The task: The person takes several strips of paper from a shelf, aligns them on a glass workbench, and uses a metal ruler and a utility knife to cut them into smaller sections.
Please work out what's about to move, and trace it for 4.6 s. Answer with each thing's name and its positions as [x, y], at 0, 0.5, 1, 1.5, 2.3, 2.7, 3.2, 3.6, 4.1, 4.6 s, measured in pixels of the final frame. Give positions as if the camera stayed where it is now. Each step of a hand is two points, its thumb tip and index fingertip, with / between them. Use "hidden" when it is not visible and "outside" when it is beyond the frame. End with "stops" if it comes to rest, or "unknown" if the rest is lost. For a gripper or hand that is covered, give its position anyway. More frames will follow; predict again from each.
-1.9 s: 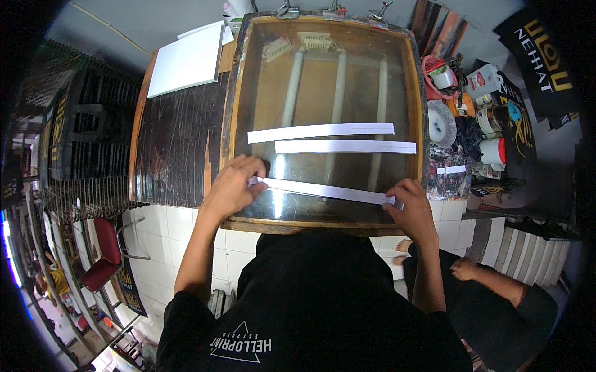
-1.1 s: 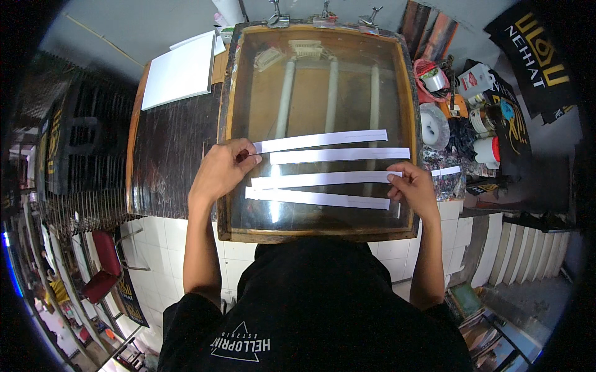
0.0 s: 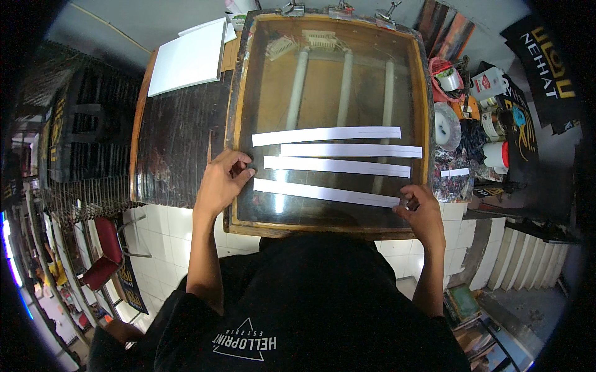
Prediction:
white adhesive paper strip: [327, 193] [329, 191] [331, 191] [333, 192] [331, 192] [332, 194] [321, 196] [311, 188] [316, 182] [317, 182]
left hand: [250, 170]/[247, 159] [258, 180]/[255, 169] [262, 192]/[262, 179] [262, 193]/[264, 177] [260, 191]/[260, 177] [293, 191]/[291, 179] [361, 196]/[357, 191] [376, 199]/[372, 196] [371, 197]/[369, 202] [370, 195]/[368, 202]
right hand: [398, 206]/[405, 192] [401, 204]/[405, 189] [401, 207]/[405, 191] [399, 204]/[402, 190] [396, 204]/[399, 197] [393, 209]/[400, 202] [389, 204]/[389, 199] [386, 199]/[384, 194] [379, 200]/[373, 194] [381, 197]/[374, 192]

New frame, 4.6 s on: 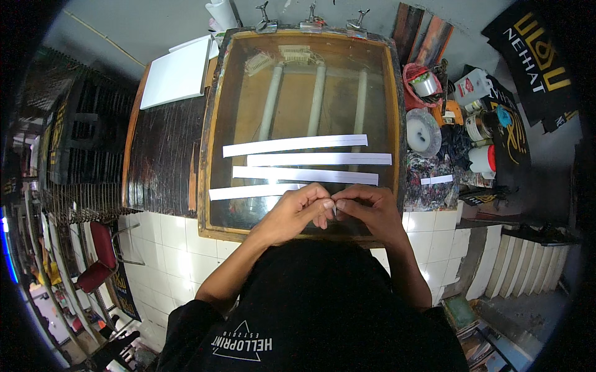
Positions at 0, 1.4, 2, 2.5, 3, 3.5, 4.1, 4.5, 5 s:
white paper strip: [295, 143] [295, 143] [295, 143] [295, 143] [295, 143] [295, 143] [296, 142] [278, 120] [278, 120]
white paper strip: [320, 158] [320, 158] [320, 158] [320, 158] [320, 158] [320, 158] [324, 157] [304, 116] [305, 117]
white paper strip: [305, 174] [305, 174] [305, 174] [305, 174] [305, 174] [305, 174] [305, 174] [305, 174] [320, 172]
white adhesive paper strip: [277, 190] [278, 192] [278, 193] [278, 191] [309, 230] [444, 156] [492, 186] [485, 173] [466, 175]
white backing strip: hidden hidden hidden hidden hidden [287, 92] [289, 64] stops
left hand: [330, 202]/[330, 209] [326, 207]/[327, 210] [326, 204]/[327, 208] [322, 200]/[325, 205] [328, 188]/[332, 190] [224, 70]/[227, 75] [315, 161]/[333, 147] [319, 165]/[334, 140] [332, 178]/[336, 148]
right hand: [341, 203]/[334, 199] [335, 203]/[330, 202] [337, 204]/[332, 201] [338, 214]/[336, 202] [347, 214]/[345, 205] [530, 219]/[531, 209] [558, 188]/[559, 177] [558, 193]/[558, 179] [546, 185]/[548, 168]

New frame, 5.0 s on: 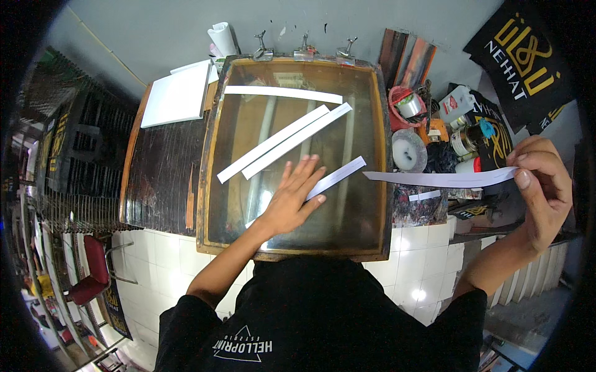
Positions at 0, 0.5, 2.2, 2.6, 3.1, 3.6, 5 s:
white adhesive paper strip: [442, 180] [419, 150] [309, 201] stops
left hand: [323, 196]/[326, 169] [345, 194]/[350, 189] [252, 234]/[240, 234] stops
right hand: [520, 178]/[520, 161] [506, 106]/[501, 98] [374, 159]/[374, 159] stops

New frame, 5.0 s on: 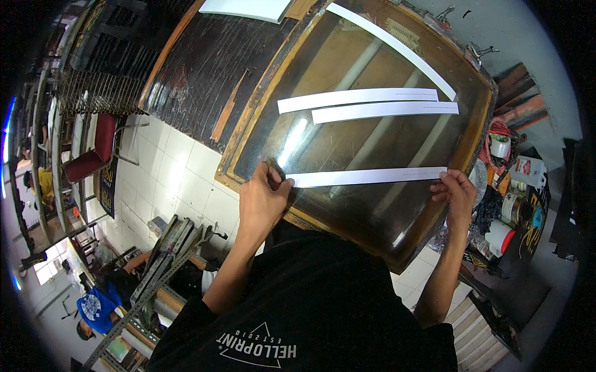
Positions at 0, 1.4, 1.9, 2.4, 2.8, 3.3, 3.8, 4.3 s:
left hand: [288, 180]/[274, 181] [323, 216]/[310, 171] [351, 223]/[347, 170] [370, 228]/[377, 175] [383, 225]/[392, 177] [391, 226]/[404, 180] [389, 224]/[399, 180] [387, 217]/[402, 180]

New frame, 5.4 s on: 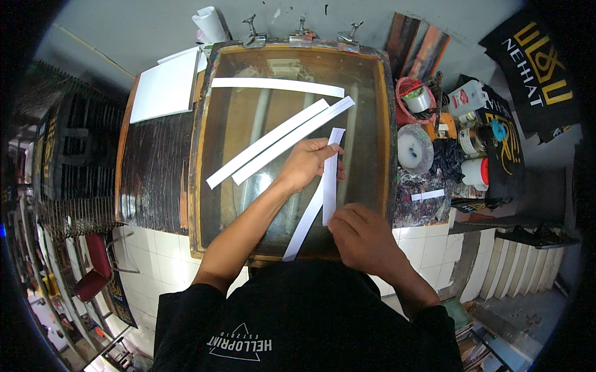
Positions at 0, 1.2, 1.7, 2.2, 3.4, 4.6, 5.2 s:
white paper strip: [312, 208] [316, 198] [290, 193] stops
white adhesive paper strip: [330, 181] [319, 195] [292, 192] [292, 190] [293, 191] [295, 196] [295, 198]
left hand: [336, 146]/[341, 154] [328, 187]/[337, 189] [295, 194]/[276, 197] [329, 219]/[302, 179] [329, 226]/[307, 181] [338, 221]/[321, 179] [346, 224]/[333, 183]
right hand: [337, 234]/[334, 225] [369, 129]/[371, 130] [360, 162]/[359, 165] [364, 163]/[363, 165] [366, 169]/[364, 170] [364, 169]/[363, 172] [363, 163]/[363, 166]

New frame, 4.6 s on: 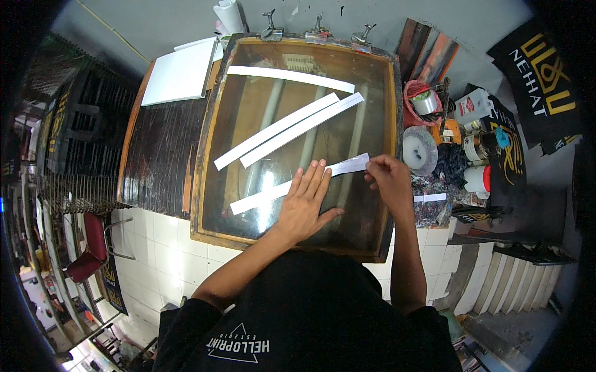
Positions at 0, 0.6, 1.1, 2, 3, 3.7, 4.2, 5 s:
white paper strip: [302, 127] [302, 127] [302, 127] [302, 127] [302, 127] [302, 127] [304, 129] [273, 180]
left hand: [342, 212]/[328, 169] [349, 216]/[339, 174] unknown
right hand: [370, 162]/[368, 166] [369, 157]/[369, 161] [369, 157]/[369, 160] [361, 165]/[370, 145] [345, 189]/[354, 158] [353, 181]/[358, 159] [352, 106]/[367, 98] [340, 166]/[340, 162]

